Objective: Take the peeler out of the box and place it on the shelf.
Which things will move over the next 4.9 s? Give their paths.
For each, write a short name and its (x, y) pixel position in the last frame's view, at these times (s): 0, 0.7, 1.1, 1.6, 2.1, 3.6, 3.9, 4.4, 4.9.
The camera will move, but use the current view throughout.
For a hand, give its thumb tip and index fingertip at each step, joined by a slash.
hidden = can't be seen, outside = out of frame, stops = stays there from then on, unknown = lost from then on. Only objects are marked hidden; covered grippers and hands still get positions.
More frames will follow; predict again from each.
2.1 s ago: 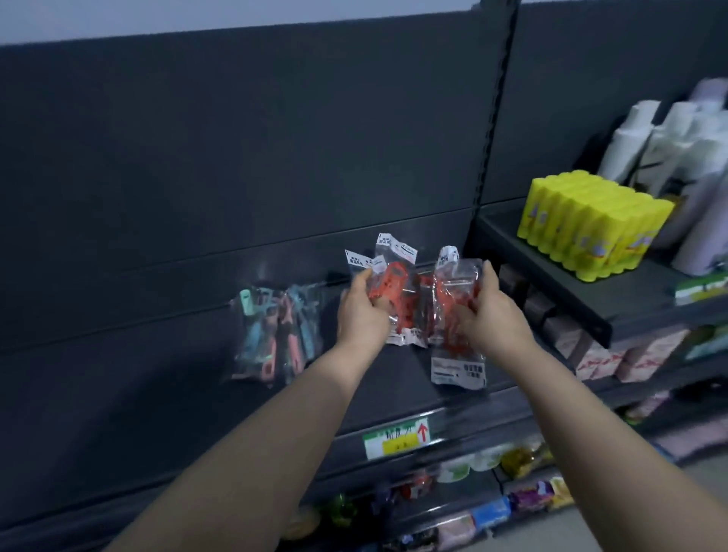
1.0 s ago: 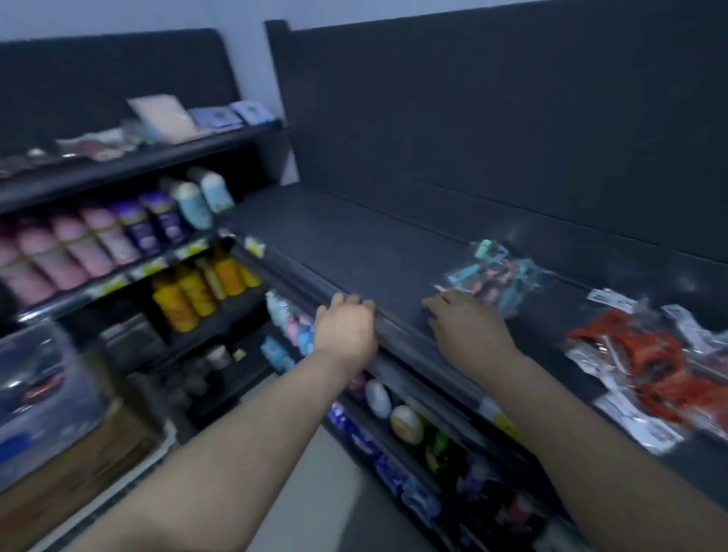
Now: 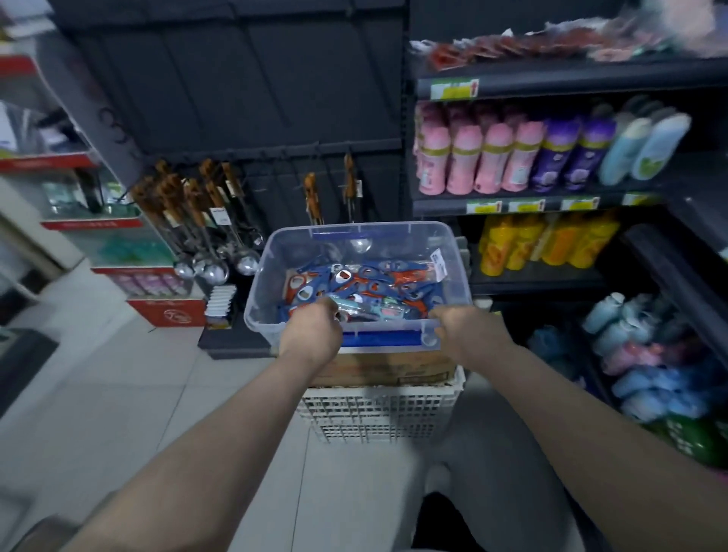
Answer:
bunch of wrapped pastel peelers: (370, 307) (370, 307) (370, 307) (355, 265) (372, 320) (328, 279) (323, 284) (318, 273) (436, 232)
packaged orange peeler: hidden hidden (404, 284) (407, 275) (416, 262) (370, 267) (342, 278) (350, 264) (455, 241)
left hand: (329, 317)/(332, 308) (328, 289)/(328, 289) (339, 298)/(343, 293) (329, 278)/(329, 277) (338, 324)/(356, 320) (308, 273)/(303, 272) (317, 292)/(303, 287) (316, 278)/(308, 273) (415, 247)/(419, 235)
right hand: (439, 322)/(434, 315) (413, 280)/(405, 268) (407, 296)/(418, 275) (413, 282)/(424, 278) (412, 269)/(428, 268) (361, 268)/(369, 285) (334, 269)/(332, 280) (344, 268)/(339, 272) (450, 249)/(448, 258)

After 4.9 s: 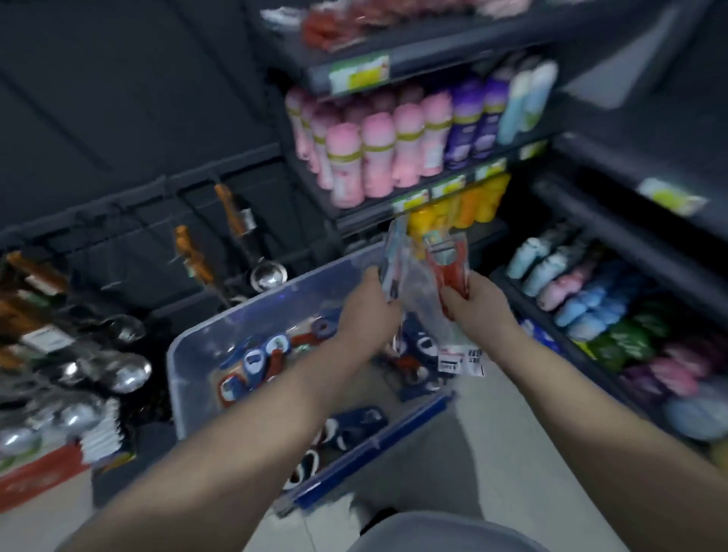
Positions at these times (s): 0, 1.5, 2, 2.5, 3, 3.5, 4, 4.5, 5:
bunch of wrapped pastel peelers: (394, 259) outside outside outside outside hidden hidden hidden hidden
packaged orange peeler: (450, 279) outside outside outside hidden hidden hidden hidden hidden
left hand: (398, 297)/(390, 278) outside outside outside outside (483, 393)/(474, 381) (323, 421)/(322, 405) (304, 405)/(299, 401) (281, 380)/(281, 379)
right hand: (446, 288)/(451, 302) outside outside outside outside (588, 376)/(556, 367) (435, 356)/(419, 356) (369, 341)/(358, 341) (343, 357)/(354, 341)

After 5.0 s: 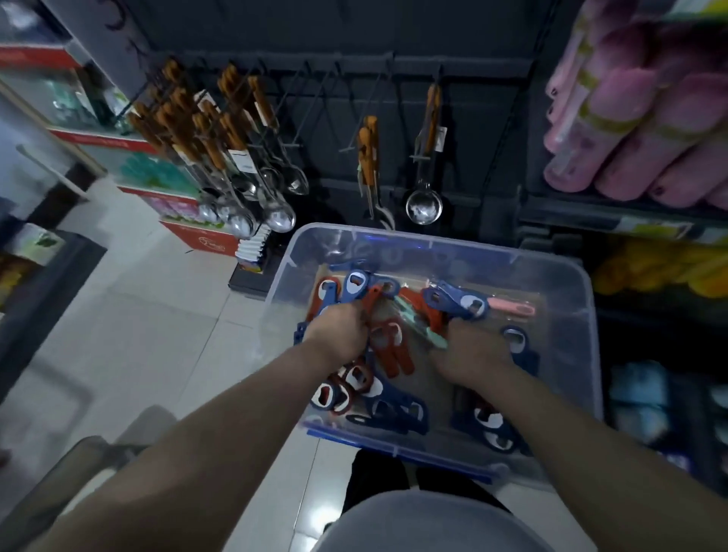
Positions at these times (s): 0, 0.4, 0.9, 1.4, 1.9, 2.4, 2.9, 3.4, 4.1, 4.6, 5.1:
wrapped mint green peeler: (419, 322) (522, 297) (503, 304) (449, 311) (441, 308) (429, 313) (471, 306) (546, 324) hidden hidden hidden
wrapped pink peeler: (511, 306) (511, 306) (511, 306) (444, 332) (429, 309) (416, 312) (440, 310) (467, 307) hidden hidden hidden
left hand: (362, 319)/(364, 317) (440, 296)/(452, 277) (451, 304)/(452, 295) (426, 328)/(436, 322) (378, 371)/(392, 330) (329, 401)/(351, 338) (366, 301)/(363, 302) (478, 304)/(465, 313) unknown
right hand: (429, 343)/(451, 335) (540, 327)/(539, 319) (532, 333)/(523, 315) (453, 339)/(478, 335) (456, 338)/(468, 330) (451, 354)/(457, 338) (469, 343)/(480, 342) (534, 362)/(550, 350) unknown

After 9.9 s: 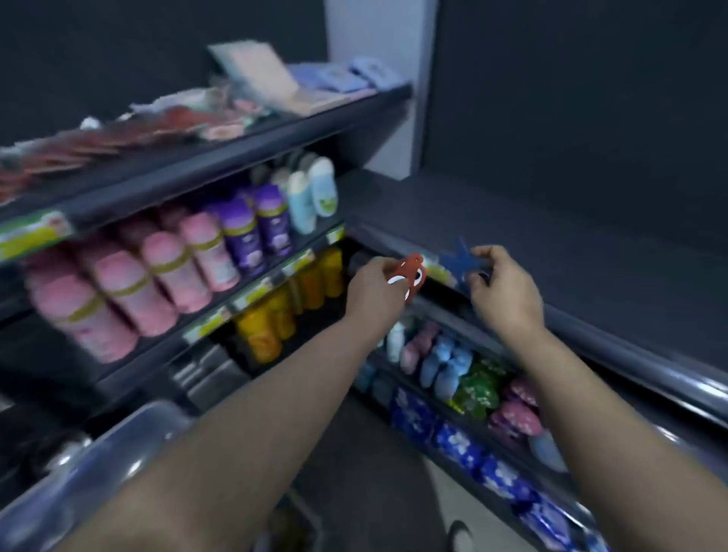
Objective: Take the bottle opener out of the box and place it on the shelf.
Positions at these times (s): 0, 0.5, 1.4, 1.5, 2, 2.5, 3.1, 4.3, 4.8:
red bottle opener: (407, 277) (527, 244) (498, 231) stops
blue bottle opener: (463, 263) (556, 261) hidden hidden hidden hidden hidden hidden hidden
pair of red bottle openers: hidden hidden hidden hidden outside outside outside outside (29, 519)
blue bottle opener: hidden hidden hidden hidden (185, 511) (185, 511) hidden (184, 516) (147, 457)
left hand: (408, 273)/(403, 266) (526, 245)/(511, 241) (281, 357)/(281, 340) (206, 426)/(208, 405) outside outside outside outside (37, 516)/(44, 506)
right hand: (474, 271)/(474, 250) (574, 261)/(561, 246) (355, 326)/(337, 317) (304, 370)/(285, 361) (181, 513)/(166, 510) (182, 528)/(167, 489) (180, 536)/(164, 518) (194, 540)/(182, 520) (144, 456)/(160, 449)

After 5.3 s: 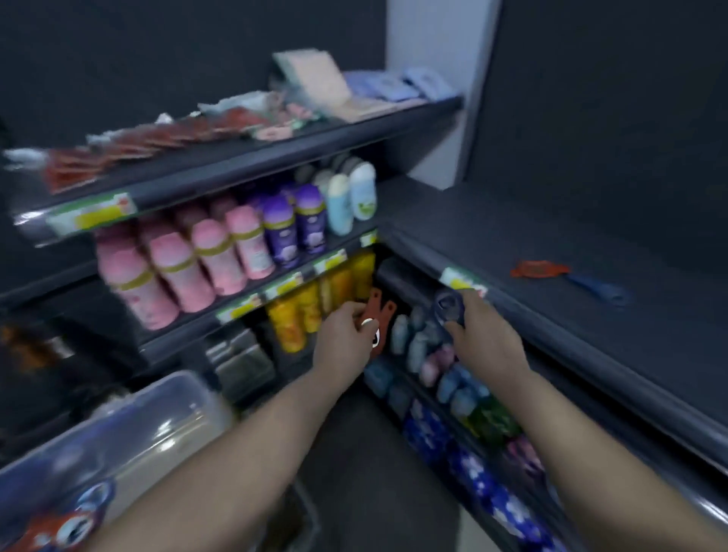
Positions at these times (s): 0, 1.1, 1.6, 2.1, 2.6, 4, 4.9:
pair of red bottle openers: (375, 322) (510, 227) (505, 230) hidden hidden hidden hidden
blue bottle opener: (448, 307) (551, 250) (565, 254) hidden hidden hidden hidden
bunch of blue bottle openers: (154, 508) (154, 508) (154, 508) (154, 508) (154, 508) (144, 515) (120, 524)
left hand: (373, 322)/(370, 311) (495, 227)/(495, 224) (427, 251)/(429, 245) (219, 434)/(214, 409) outside outside outside
right hand: (451, 317)/(456, 301) (571, 258)/(564, 236) (488, 274)/(485, 264) (320, 380)/(303, 370) (200, 478)/(191, 476) (158, 502)/(159, 494) (126, 516)/(141, 505)

